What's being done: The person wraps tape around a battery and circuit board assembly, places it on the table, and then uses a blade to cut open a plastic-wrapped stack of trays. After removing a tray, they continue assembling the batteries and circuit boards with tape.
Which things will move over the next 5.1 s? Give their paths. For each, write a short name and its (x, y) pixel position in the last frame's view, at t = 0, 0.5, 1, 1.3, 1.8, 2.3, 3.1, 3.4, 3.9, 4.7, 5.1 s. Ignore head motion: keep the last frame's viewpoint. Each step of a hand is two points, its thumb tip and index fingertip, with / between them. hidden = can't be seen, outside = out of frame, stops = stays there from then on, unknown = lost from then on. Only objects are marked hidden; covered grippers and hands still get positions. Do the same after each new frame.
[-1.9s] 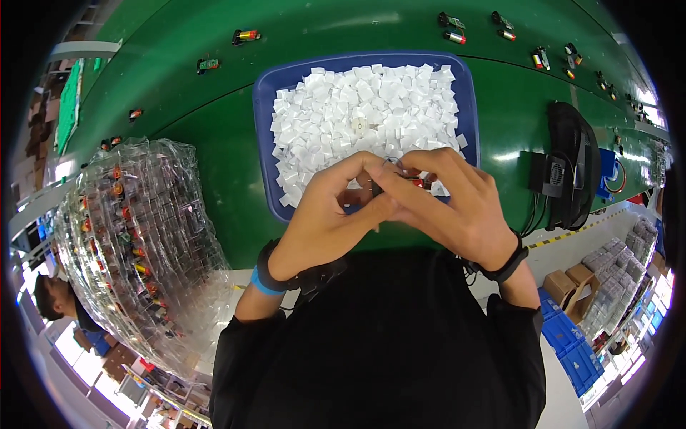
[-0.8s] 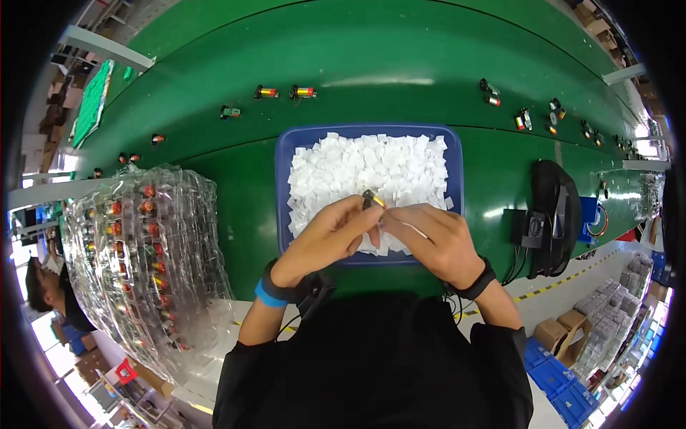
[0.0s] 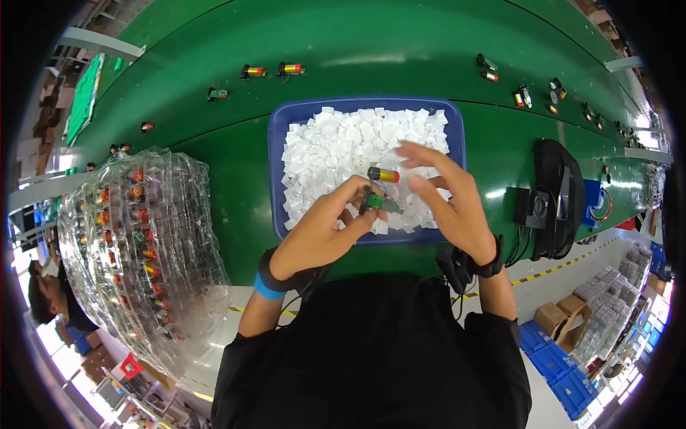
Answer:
battery and circuit board assembly: (382, 188) (380, 198) (372, 219) (368, 209) (404, 204) (425, 185) (520, 140) (546, 121) (574, 149) (579, 157) (579, 157)
battery and circuit board assembly: (488, 69) (488, 69) (488, 69) (488, 69) (488, 69) (488, 69) (488, 69) (488, 69) (488, 69) (486, 61) (459, 99)
left hand: (374, 217)/(379, 195) (366, 205)/(372, 196) (359, 197)/(377, 205) (354, 190)/(373, 191) (384, 207)/(393, 205) (414, 185)/(420, 192) (410, 206)/(410, 175) (408, 215)/(414, 195) (407, 215)/(412, 197) (412, 219)/(418, 203) (388, 185)/(393, 177)
right hand: (410, 179)/(408, 148) (396, 204)/(391, 186) (391, 232)/(388, 223) (388, 233)/(390, 217) (407, 212)/(415, 185) (439, 203)/(457, 181) (529, 137)/(534, 140) (560, 122)/(558, 124) (584, 142)/(579, 146) (489, 57)/(489, 46) (459, 126)/(457, 112)

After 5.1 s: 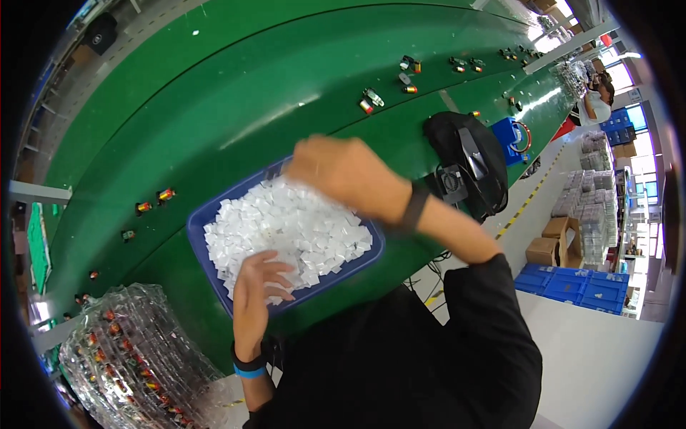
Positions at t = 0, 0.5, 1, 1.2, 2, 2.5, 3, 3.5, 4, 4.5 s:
battery and circuit board assembly: (314, 145) (279, 265) (279, 269) (277, 266) (269, 285) (271, 287) (274, 286) (280, 284) (193, 200) hidden
battery and circuit board assembly: (371, 101) (371, 101) (371, 101) (371, 101) (371, 101) (371, 101) (371, 101) (371, 101) (371, 101) (327, 114)
left hand: (269, 269)/(276, 256) (290, 291)/(285, 269) (275, 279)/(272, 272) (267, 276)/(268, 272) (256, 280)/(267, 266) (281, 296)/(275, 275) (279, 298)/(266, 275) (286, 289)/(273, 272) (199, 200)/(197, 194) (191, 191)/(194, 182)
right hand: (306, 187)/(298, 177) (306, 282)/(295, 271) (301, 277)/(294, 268) (297, 258)/(290, 243) (288, 291)/(282, 288) (292, 287)/(283, 286) (282, 294)/(281, 276) (292, 287)/(292, 276) (317, 169)/(318, 158) (330, 119)/(336, 112)

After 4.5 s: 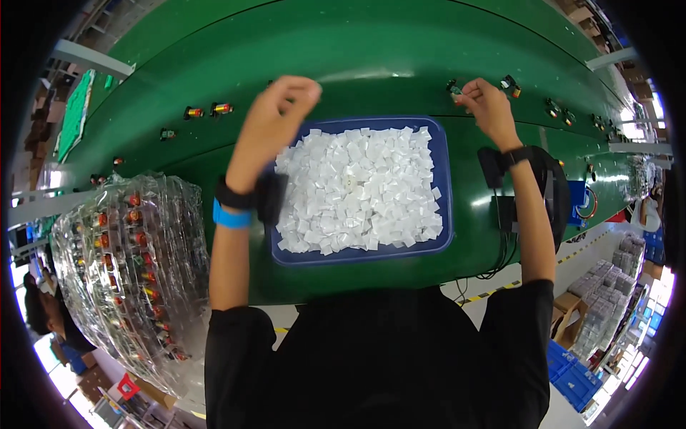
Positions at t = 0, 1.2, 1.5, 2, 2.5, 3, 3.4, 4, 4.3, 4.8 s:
battery and circuit board assembly: (457, 92) (367, 215) (359, 211) (372, 232) (371, 241) (372, 228) (380, 235) (376, 231) (372, 236) (375, 244)
left hand: (318, 94)/(315, 90) (362, 236)/(361, 223) (351, 217)/(347, 213) (351, 231)/(352, 225) (358, 239)/(361, 221) (359, 228)/(370, 217) (361, 243)/(373, 223) (362, 242)/(365, 223) (367, 240)/(370, 210) (378, 250)/(381, 220)
right hand: (460, 98)/(467, 95) (381, 228)/(387, 219) (389, 223)/(392, 210) (378, 242)/(374, 220) (384, 249)/(379, 234) (379, 253)/(376, 240) (387, 242)/(388, 234) (392, 238)/(403, 218) (380, 251)/(395, 231) (388, 248)/(391, 233)

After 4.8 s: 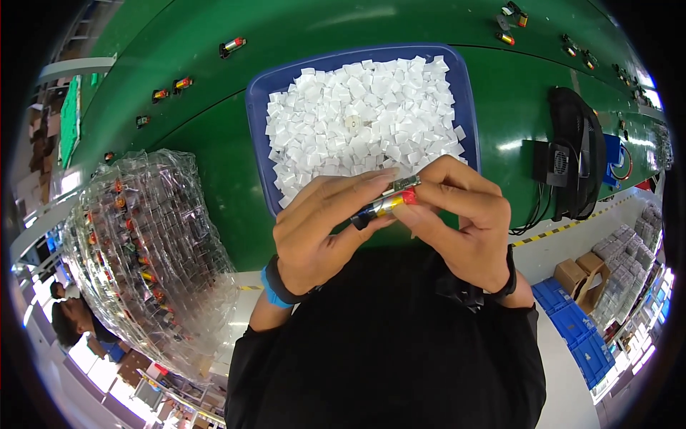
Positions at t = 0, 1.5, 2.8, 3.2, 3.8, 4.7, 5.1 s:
battery and circuit board assembly: (386, 202) (430, 156) (275, 10) (264, 49) stops
black utility knife: hidden hidden hidden hidden (266, 391) (275, 384) (277, 376)
left hand: (384, 216)/(383, 175) (458, 178)/(454, 166) outside (300, 389)/(300, 367) (279, 398)/(274, 394) (280, 389)/(281, 381) (286, 384)/(283, 376)
right hand: (396, 215)/(399, 194) (477, 191)/(489, 181) (616, 174)/(620, 168) (633, 272)/(631, 258) (284, 401)/(281, 395) (289, 392)/(295, 388) (288, 380)/(295, 376)

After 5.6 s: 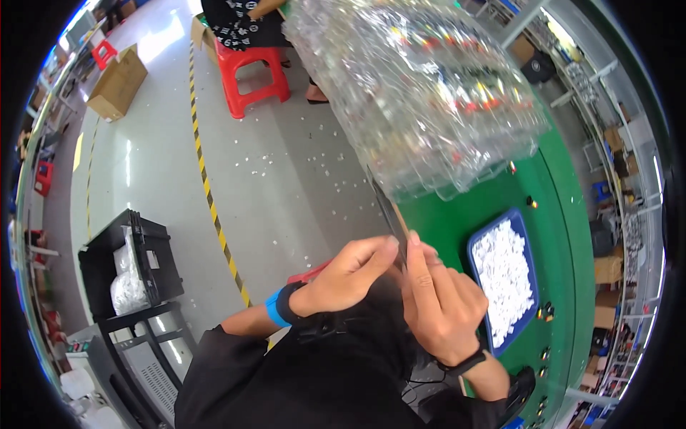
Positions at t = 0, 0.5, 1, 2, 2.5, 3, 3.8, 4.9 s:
black utility knife: (393, 225) (223, 2) outside (235, 13) (248, 12) (247, 19) (243, 20) (250, 11)
left hand: (388, 241)/(412, 251) (262, 19)/(262, 19) (273, 7)/(276, 6) (259, 16)/(260, 16) (262, 18)/(263, 18) (272, 20)/(272, 24) stops
right hand: (412, 270)/(410, 239) (228, 3)/outside outside (243, 12)/(242, 8) (262, 14)/(256, 11) (263, 22)/(252, 17) (264, 25)/(250, 19) (272, 21)/(259, 9)

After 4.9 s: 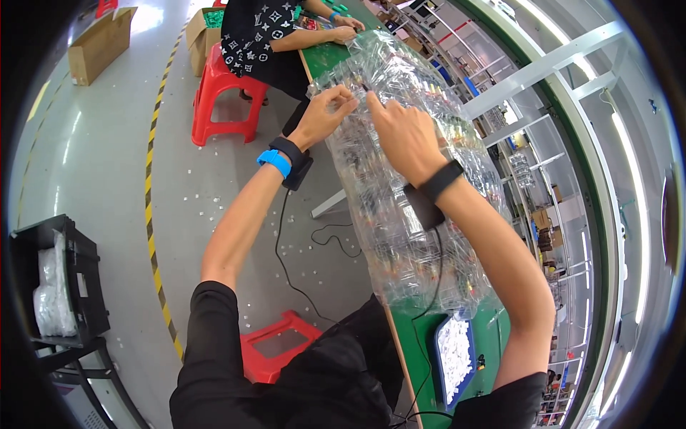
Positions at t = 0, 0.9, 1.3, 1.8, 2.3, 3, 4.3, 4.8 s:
black utility knife: (366, 89) (389, 123) (410, 150) (428, 176) (417, 145) (431, 165) (406, 151) (403, 161)
left hand: (358, 104)/(352, 102) (370, 123)/(361, 119) (377, 133)/(359, 129) (395, 155)/(387, 143) (397, 156)/(388, 148) (392, 153)/(380, 148) (379, 159)/(366, 156) (383, 162)/(370, 159)
right hand: (388, 123)/(378, 96) (411, 168)/(400, 131) (429, 195)/(420, 156) (446, 231)/(440, 187) (433, 192)/(427, 154) (442, 208)/(438, 169) (430, 163)/(437, 162) (412, 189)/(415, 161)

